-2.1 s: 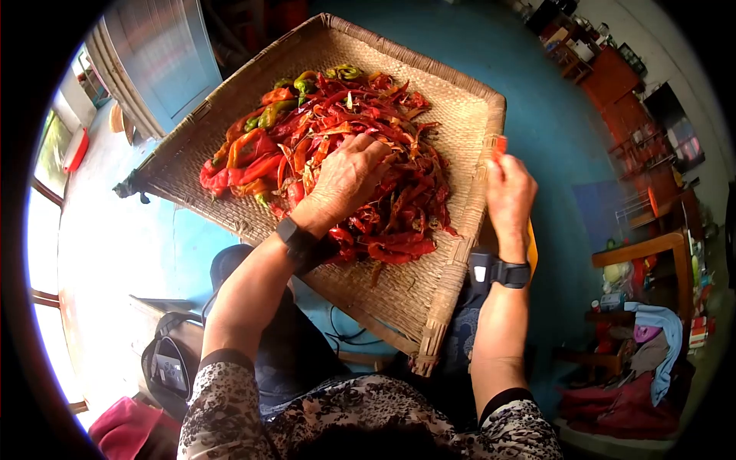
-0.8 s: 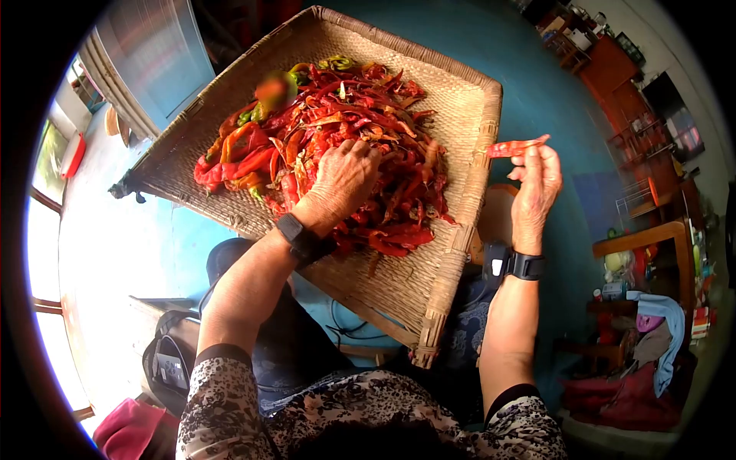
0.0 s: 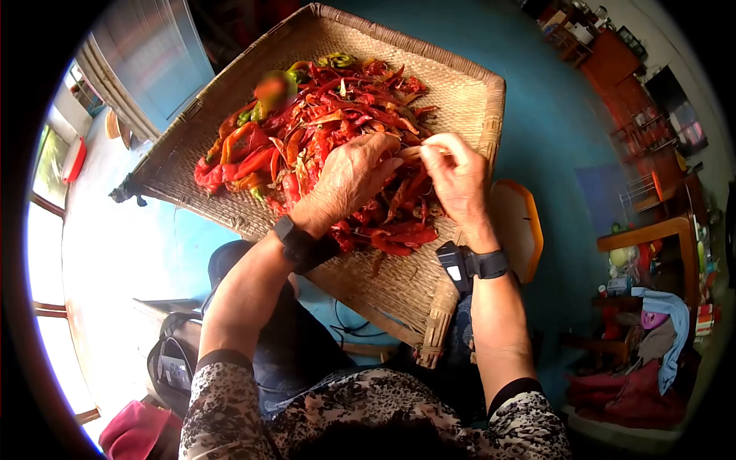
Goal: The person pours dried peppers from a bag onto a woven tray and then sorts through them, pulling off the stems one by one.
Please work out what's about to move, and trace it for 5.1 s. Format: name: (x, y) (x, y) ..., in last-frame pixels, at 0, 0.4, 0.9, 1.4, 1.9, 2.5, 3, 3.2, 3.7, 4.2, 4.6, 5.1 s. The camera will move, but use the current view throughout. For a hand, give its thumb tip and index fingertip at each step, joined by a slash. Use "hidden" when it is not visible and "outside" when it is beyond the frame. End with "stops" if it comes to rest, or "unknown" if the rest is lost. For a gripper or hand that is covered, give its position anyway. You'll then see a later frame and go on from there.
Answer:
pale orange dried pepper: (411, 152) (526, 171) hidden hidden hidden hidden hidden hidden hidden hidden hidden hidden
dried red pepper: hidden hidden (390, 173) (527, 171) hidden hidden hidden hidden hidden hidden hidden hidden
wrinkled dark red pepper: hidden hidden hidden hidden hidden hidden (473, 163) (509, 154) hidden hidden hidden hidden
thin dried red pepper: hidden hidden hidden hidden hidden hidden hidden hidden (419, 172) (532, 161) hidden hidden
dried red pepper: hidden hidden hidden hidden hidden hidden hidden hidden hidden hidden (410, 167) (503, 153)
left hand: (397, 160)/(396, 144) (388, 170)/(386, 154) (389, 155)/(387, 150) (411, 199)/(423, 176) (378, 171)/(379, 168) (369, 138)/(376, 128) (397, 156)/(400, 148) (396, 155)/(398, 148) (404, 172)/(416, 161) (388, 195)/(393, 181) (390, 171)/(396, 162) (391, 156)/(395, 135)
right hand: (423, 145)/(428, 143) (534, 160)/(543, 154) (405, 166)/(396, 139) (534, 158)/(537, 158) (453, 177)/(445, 168) (451, 193)/(447, 174) (485, 172)/(487, 168) (518, 164)/(519, 162) (425, 178)/(424, 158) (531, 172)/(534, 164) (429, 173)/(435, 164) (514, 140)/(510, 141)

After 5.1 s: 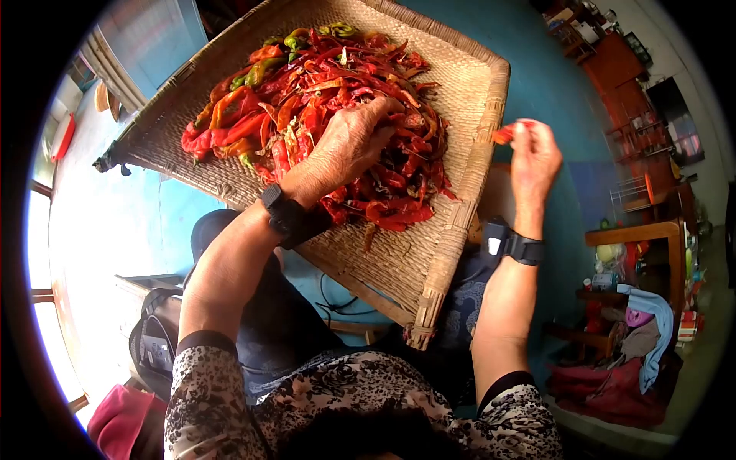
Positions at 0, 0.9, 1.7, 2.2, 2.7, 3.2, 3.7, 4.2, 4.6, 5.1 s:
dried red pepper: hidden hidden hidden hidden hidden hidden (421, 133) (487, 128) hidden hidden
left hand: (394, 125)/(400, 104) (402, 123)/(402, 109) (370, 135)/(374, 129) (381, 127)/(381, 121) (408, 218)/(405, 188) (384, 133)/(375, 130) (389, 130)/(379, 128) (400, 142)/(406, 117) (389, 187)/(396, 171) (393, 122)/(386, 119)
right hand: (521, 121)/(517, 122) (482, 119)/(479, 111) (433, 150)/(430, 135) (512, 136)/(515, 141) (438, 188)/(437, 159) (440, 133)/(442, 122) (448, 144)/(454, 110) (484, 129)/(487, 133) (498, 155)/(504, 141) (429, 146)/(431, 143)

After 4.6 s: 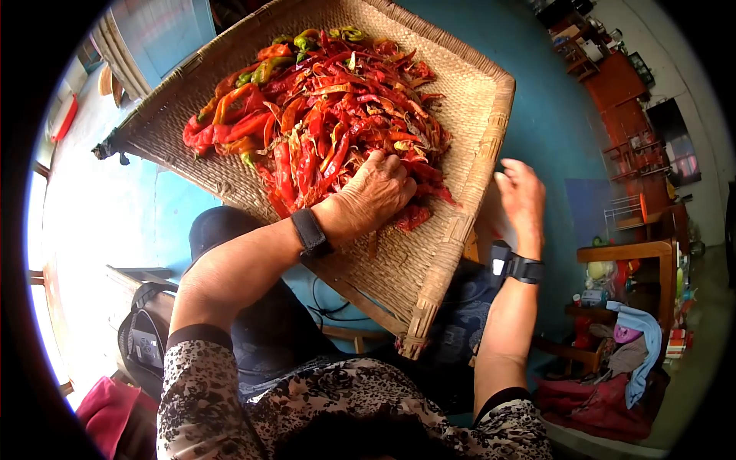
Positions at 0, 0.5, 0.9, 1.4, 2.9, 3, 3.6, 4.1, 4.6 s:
dried red pepper: hidden (426, 154) (531, 164) hidden hidden hidden hidden hidden hidden
small dried red pepper: hidden hidden (392, 115) (392, 122) (541, 180) hidden hidden hidden hidden
left hand: (390, 196)/(397, 181) (400, 133)/(394, 129) (403, 130)/(406, 122) (405, 135)/(409, 126) (410, 116)/(412, 128) (418, 126)/(424, 136) (364, 97)/(364, 82) (351, 147)/(346, 131) (390, 131)/(401, 121)
right hand: (499, 172)/(506, 158) (432, 159)/(434, 155) (522, 175)/(531, 176) (395, 146)/(401, 129) (535, 193)/(541, 193) (523, 181)/(531, 171) (470, 139)/(470, 143) (487, 169)/(493, 155) (418, 153)/(423, 145)

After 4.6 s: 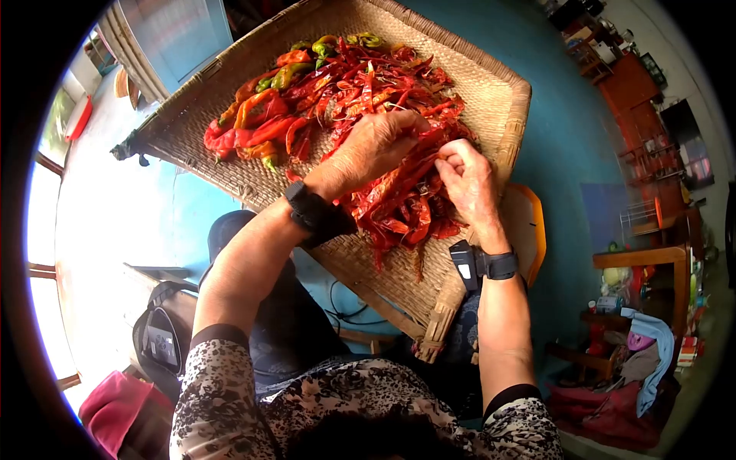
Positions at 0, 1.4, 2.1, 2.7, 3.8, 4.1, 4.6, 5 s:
pale orange dried pepper: hidden hidden (398, 110) (425, 116) hidden hidden hidden hidden
left hand: (410, 138)/(421, 128) (360, 135)/(364, 120) (389, 132)/(388, 127) (422, 134)/(414, 151) (406, 152)/(412, 140) (398, 155)/(397, 143) (416, 136)/(413, 128) (431, 145)/(432, 134)
right hand: (438, 159)/(442, 151) (546, 154)/(553, 147) (431, 155)/(433, 145) (538, 169)/(546, 158) (481, 166)/(488, 146) (449, 163)/(454, 161) (547, 191)/(556, 190) (427, 160)/(436, 156)

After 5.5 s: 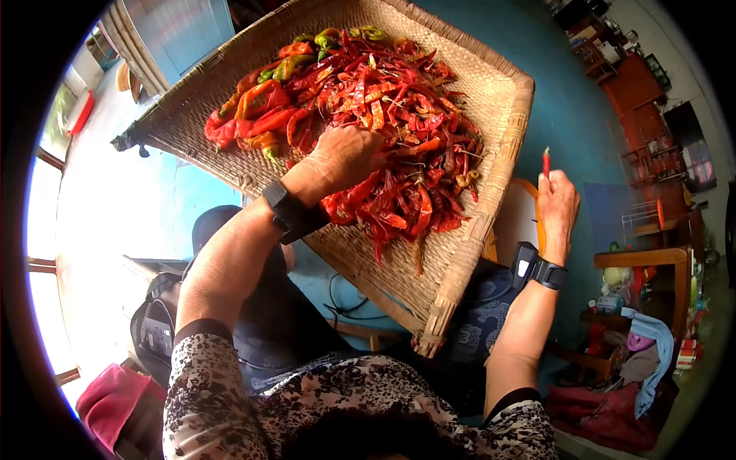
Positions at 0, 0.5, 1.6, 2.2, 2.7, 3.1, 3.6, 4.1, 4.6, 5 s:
curled dried red pepper: hidden hidden (442, 145) (568, 163) hidden hidden hidden hidden hidden hidden
thin orange dried pepper: hidden hidden hidden hidden (446, 149) (494, 133) hidden hidden hidden hidden
pale tan dried pepper: hidden hidden hidden hidden hidden hidden (459, 150) (542, 146) hidden hidden
wide dried red pepper: hidden hidden hidden hidden hidden hidden hidden hidden (445, 140) (456, 125)
left hand: (378, 159)/(371, 148) (411, 144)/(410, 135) (435, 145)/(433, 144) (412, 163)/(424, 150) (420, 151)/(418, 143) (410, 143)/(410, 138) (439, 156)/(425, 153) (428, 182)/(419, 165) (435, 153)/(430, 148) (435, 125)/(430, 123)
right hand: (541, 169)/(544, 174) (435, 154)/(439, 126) (434, 166)/(439, 149) (564, 162)/(562, 167) (448, 164)/(451, 145) (513, 130)/(512, 128) (495, 163)/(499, 148) (548, 140)/(550, 137) (498, 154)/(505, 138) (448, 136)/(449, 136)

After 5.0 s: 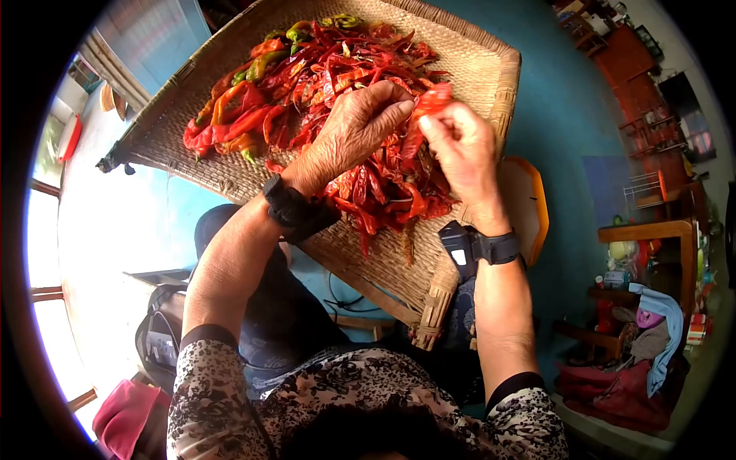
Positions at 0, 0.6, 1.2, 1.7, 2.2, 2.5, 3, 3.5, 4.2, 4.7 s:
wide dried red pepper: (432, 103) (568, 164) hidden hidden hidden hidden hidden hidden hidden hidden
dried red pepper: hidden hidden hidden (420, 178) (409, 127) (540, 128) hidden hidden hidden hidden
long dried red pepper: hidden hidden hidden hidden hidden hidden (421, 141) (439, 114) hidden hidden
dried red pepper: hidden hidden hidden hidden hidden hidden hidden hidden (410, 111) (522, 116)
left hand: (409, 106)/(404, 104) (384, 127)/(380, 121) (422, 152)/(412, 138) (405, 160)/(405, 154) (403, 129)/(393, 119) (377, 238)/(394, 195) (389, 143)/(392, 129) (395, 105)/(397, 104) (409, 119)/(409, 122) (391, 95)/(393, 108)
right hand: (424, 116)/(425, 116) (570, 158)/(577, 155) (435, 109)/(436, 106) (564, 154)/(579, 150) (409, 139)/(422, 132) (532, 134)/(538, 137) (493, 130)/(499, 116) (467, 96)/(464, 95) (458, 130)/(458, 131) (522, 115)/(519, 129)

